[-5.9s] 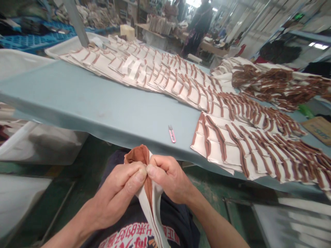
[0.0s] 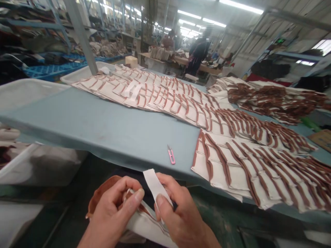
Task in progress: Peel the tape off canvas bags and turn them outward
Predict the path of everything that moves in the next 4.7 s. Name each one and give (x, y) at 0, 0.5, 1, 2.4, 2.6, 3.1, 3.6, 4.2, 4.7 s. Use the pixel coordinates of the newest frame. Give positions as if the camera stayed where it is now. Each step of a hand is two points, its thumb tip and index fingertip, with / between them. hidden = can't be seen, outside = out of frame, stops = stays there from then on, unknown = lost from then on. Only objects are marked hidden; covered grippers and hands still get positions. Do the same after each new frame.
cream canvas bag with brown lining: (132, 212) (123, 202) (124, 204) (124, 213) (122, 215) (119, 215) (116, 203) (117, 203) (127, 202)
white tape strip: (158, 192) (143, 193) (140, 194) (147, 205) (144, 207) (145, 205) (144, 206) (141, 220) (143, 247)
left hand: (146, 191)/(141, 202) (143, 187)/(142, 208) (136, 195)/(143, 205) (135, 197)/(132, 221) (133, 199)/(129, 222) (131, 200)/(129, 221) (129, 203)/(132, 212) (129, 208)/(132, 217) (136, 211)/(134, 229)
right hand: (155, 198)/(145, 178) (146, 206)/(138, 186) (139, 185)/(138, 190) (142, 200)/(143, 211) (140, 200)/(141, 211) (136, 199)/(137, 208) (135, 199)/(137, 205) (132, 202)/(138, 206) (141, 196)/(140, 192)

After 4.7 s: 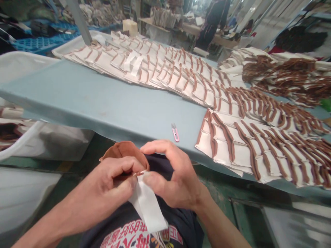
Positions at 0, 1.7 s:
cream canvas bag with brown lining: (132, 169) (142, 182)
white tape strip: (149, 205) (144, 220)
left hand: (141, 177)/(140, 192) (132, 188)/(122, 205)
right hand: (146, 164)/(144, 160) (145, 195)/(148, 200)

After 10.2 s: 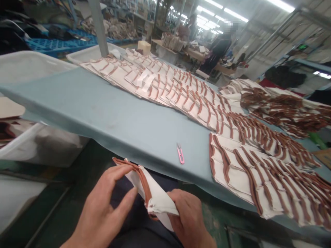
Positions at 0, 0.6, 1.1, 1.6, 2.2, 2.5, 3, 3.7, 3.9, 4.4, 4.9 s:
cream canvas bag with brown lining: (147, 193) (147, 190) (150, 195) (165, 218) (167, 221) (164, 218) (161, 215) (163, 217) (163, 218) (163, 215) (165, 214)
left hand: (130, 184)/(130, 171) (147, 192)/(151, 196) (157, 203)/(153, 220) (161, 209)/(154, 230) (166, 212)/(151, 233) (162, 210)/(153, 229) (163, 215)/(161, 231) (163, 217)/(162, 236) (164, 214)/(162, 232) (167, 213)/(163, 233) (166, 215)/(162, 236)
right hand: (168, 206)/(166, 207) (160, 194)/(163, 203) (150, 214)/(161, 202) (168, 219)/(163, 208) (159, 214)/(163, 210) (161, 210)/(164, 209) (155, 234)/(165, 212) (156, 227)/(166, 213) (158, 228)/(166, 212) (161, 220)/(169, 213) (163, 217)/(172, 216)

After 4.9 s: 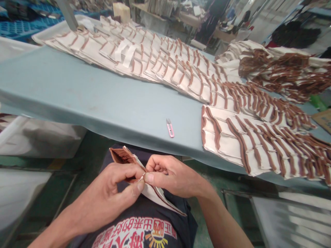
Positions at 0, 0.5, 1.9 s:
cream canvas bag with brown lining: (144, 179) (138, 174) (130, 179)
left hand: (143, 179)/(141, 197) (140, 167)/(133, 192) (132, 175)/(132, 192)
right hand: (140, 182)/(151, 181) (140, 179)/(149, 180) (135, 195)/(139, 181)

